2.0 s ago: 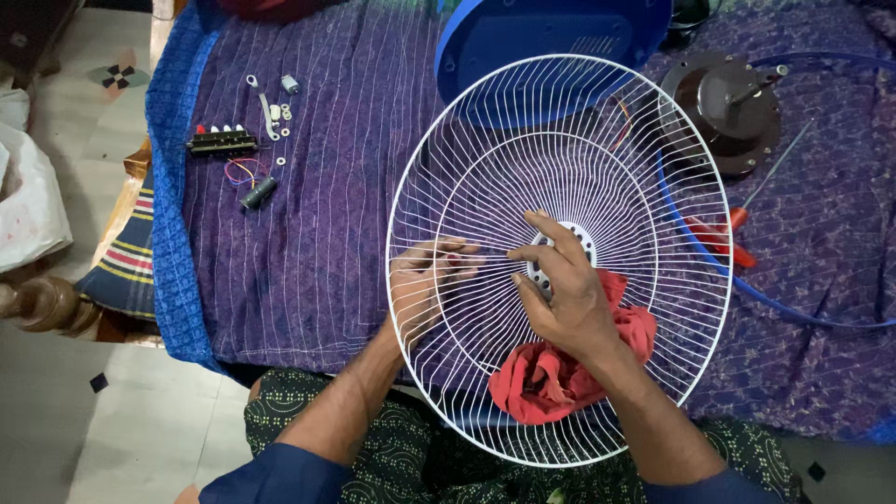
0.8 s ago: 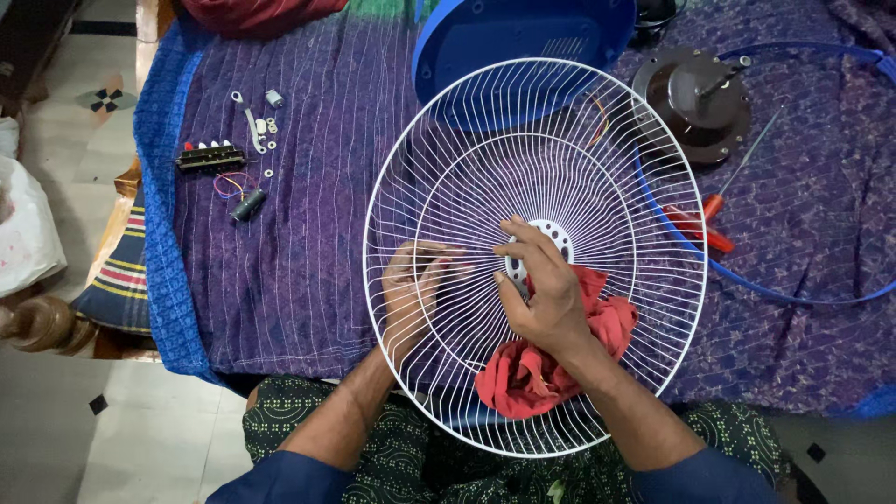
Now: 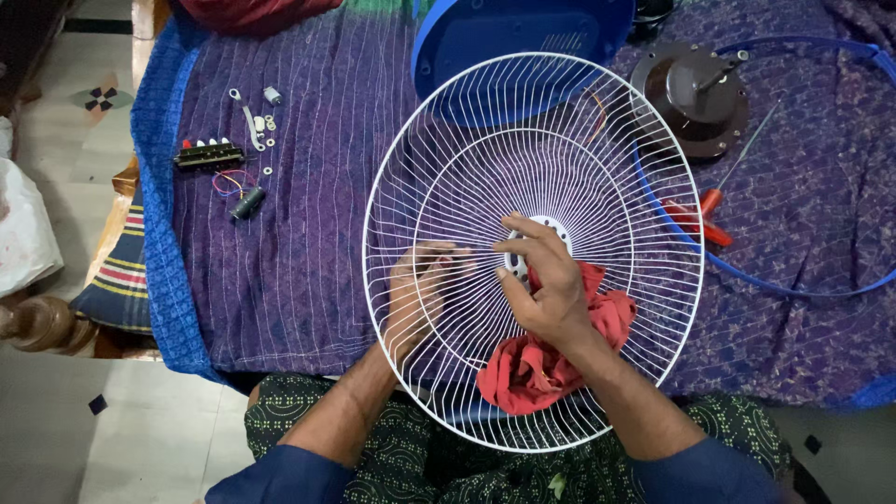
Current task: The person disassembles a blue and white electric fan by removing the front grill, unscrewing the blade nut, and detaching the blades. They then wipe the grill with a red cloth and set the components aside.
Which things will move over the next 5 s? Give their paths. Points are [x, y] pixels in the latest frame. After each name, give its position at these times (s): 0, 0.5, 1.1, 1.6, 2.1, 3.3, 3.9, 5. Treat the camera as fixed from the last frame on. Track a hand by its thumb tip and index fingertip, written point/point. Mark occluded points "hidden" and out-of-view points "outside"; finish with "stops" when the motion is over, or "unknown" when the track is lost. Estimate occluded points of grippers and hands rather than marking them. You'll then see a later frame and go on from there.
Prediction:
left hand: [445, 257]/[447, 247] [440, 257]/[443, 247] [442, 260]/[449, 252] [441, 260]/[450, 247] [443, 267]/[449, 246] [432, 258]/[439, 251] [442, 226]/[447, 220] [444, 237]/[449, 219]
right hand: [499, 273]/[495, 248] [467, 291]/[461, 250] [468, 291]/[460, 251] [468, 289]/[458, 249] [469, 293]/[459, 250] [468, 297]/[460, 257] [465, 272]/[468, 219] [464, 270]/[462, 222]

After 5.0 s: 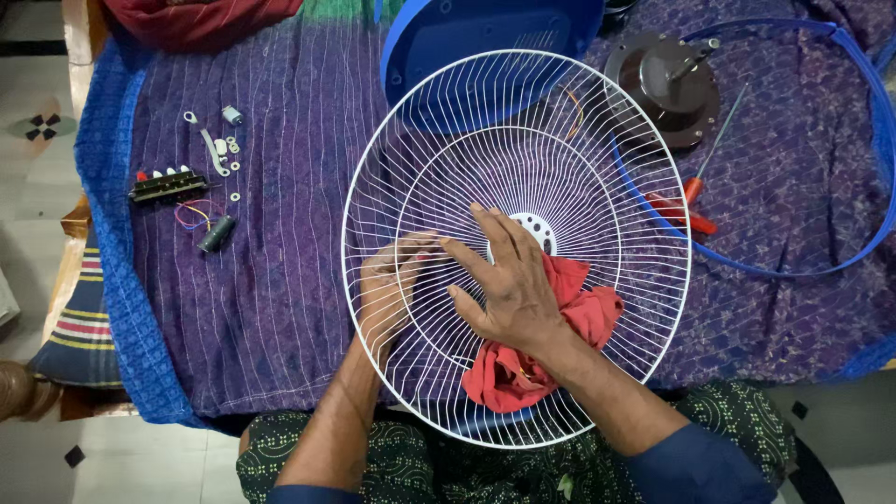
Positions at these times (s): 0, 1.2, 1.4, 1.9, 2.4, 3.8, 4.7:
white wire fan grill: [518, 248] [521, 250] [521, 249] [523, 257] [525, 255] [511, 277] [491, 340]
red wiping cloth: [540, 340] [540, 340] [540, 340] [540, 340] [540, 340] [467, 269] [580, 294]
left hand: [428, 255]/[431, 236] [422, 255]/[423, 231] [423, 255]/[423, 231] [422, 254]/[424, 228] [423, 257]/[422, 228] [351, 248]/[355, 207] [312, 322]/[298, 286]
right hand: [451, 290]/[446, 240] [451, 292]/[448, 238] [452, 293]/[447, 240] [449, 294]/[454, 234] [451, 293]/[452, 239] [413, 310]/[418, 263] [536, 301]/[532, 271]

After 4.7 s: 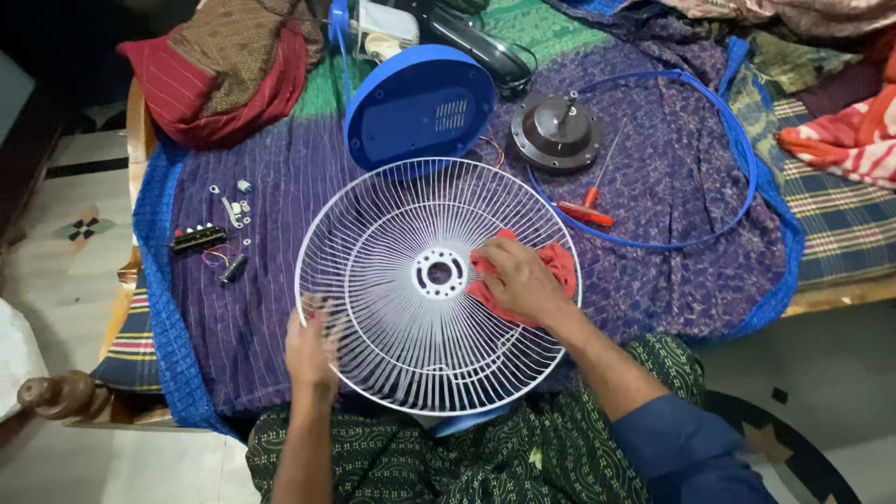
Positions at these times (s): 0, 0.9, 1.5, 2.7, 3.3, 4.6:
white wire fan grill: [438, 284] [456, 254] [456, 254] [456, 254] [456, 254] [469, 304]
red wiping cloth: [526, 277] [530, 291] [584, 336] [584, 336] [584, 336] [556, 333]
blue and white table fan: [414, 92] [427, 78] [428, 73] [481, 122] [332, 84] [316, 112]
left hand: [317, 308]/[306, 286] [393, 95]/[398, 74] [406, 141]/[414, 128] [494, 74]/[478, 69] [337, 36]/[306, 20] [352, 270]/[354, 281]
right hand: [485, 277]/[479, 255] [486, 281]/[485, 245] [503, 212]/[497, 194] [498, 191]/[499, 189] [482, 242]/[485, 242] [534, 357]/[522, 288]

